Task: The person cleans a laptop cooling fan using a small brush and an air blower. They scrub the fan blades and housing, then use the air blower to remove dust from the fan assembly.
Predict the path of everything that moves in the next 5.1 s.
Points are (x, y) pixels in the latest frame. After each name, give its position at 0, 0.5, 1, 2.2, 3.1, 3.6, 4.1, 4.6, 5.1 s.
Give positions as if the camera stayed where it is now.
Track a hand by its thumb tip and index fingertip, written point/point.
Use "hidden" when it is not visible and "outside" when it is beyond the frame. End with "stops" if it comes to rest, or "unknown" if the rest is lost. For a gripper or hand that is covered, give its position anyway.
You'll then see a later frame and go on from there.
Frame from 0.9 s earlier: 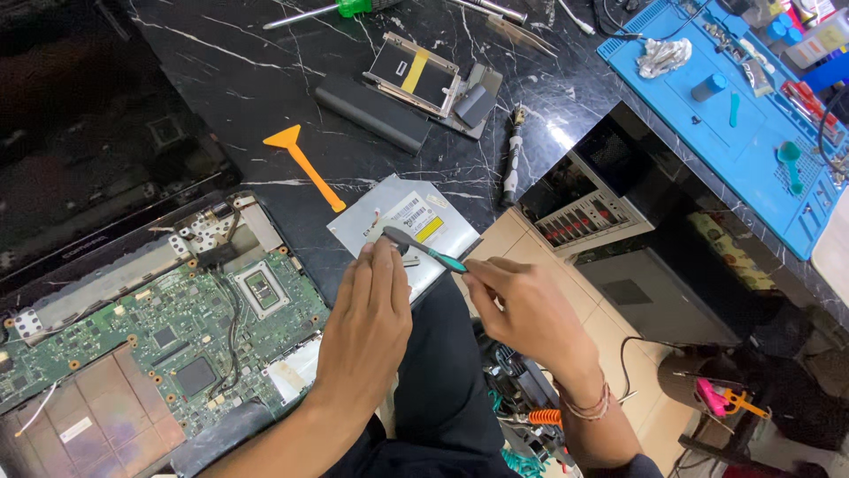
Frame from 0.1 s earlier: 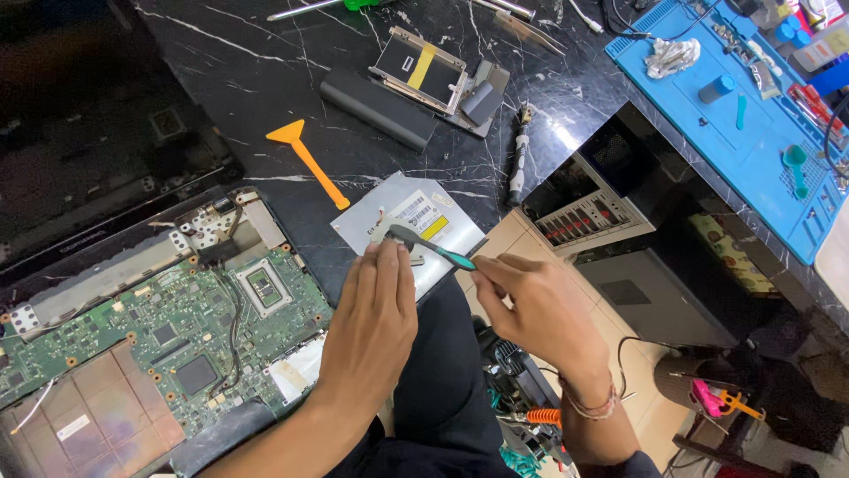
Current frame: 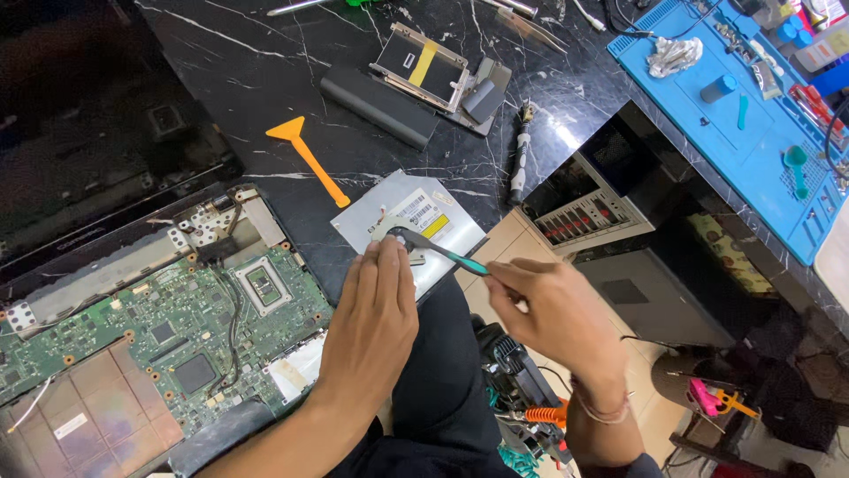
right hand: (491, 283)/(494, 297) (484, 277)/(478, 274) (491, 269)/(476, 254) (494, 274)/(504, 292) (493, 277)/(496, 289) (487, 271)/(498, 285) (490, 271)/(499, 283) (487, 268)/(491, 278) (492, 266)/(476, 247)

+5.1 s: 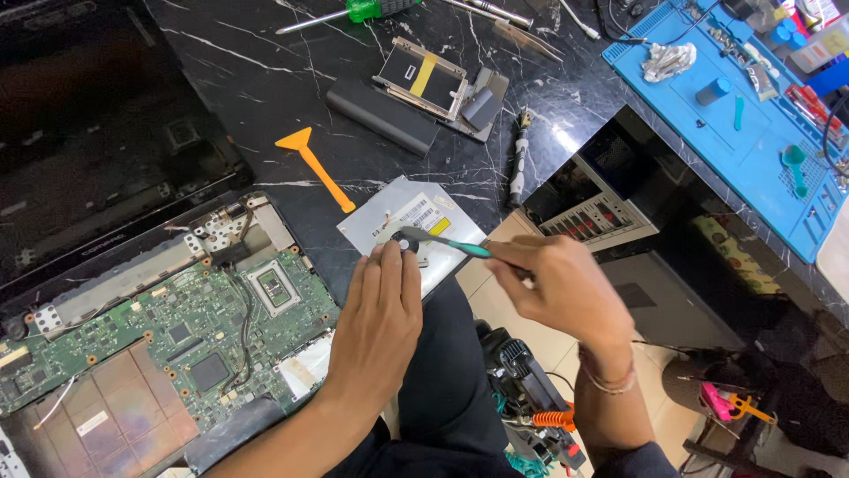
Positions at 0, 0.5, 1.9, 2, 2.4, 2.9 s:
green and gray toothbrush: (455, 244) (466, 250) (430, 250) (430, 249) (423, 250) (422, 249)
left hand: (401, 290)/(408, 251) (402, 287)/(409, 250) (409, 296)/(407, 261) (413, 297)/(409, 261) (416, 299)/(412, 257) (443, 308)/(412, 257)
right hand: (492, 265)/(477, 248) (496, 269)/(494, 269) (459, 268)/(472, 281) (462, 270)/(463, 272) (457, 275)/(473, 281) (453, 271)/(459, 271)

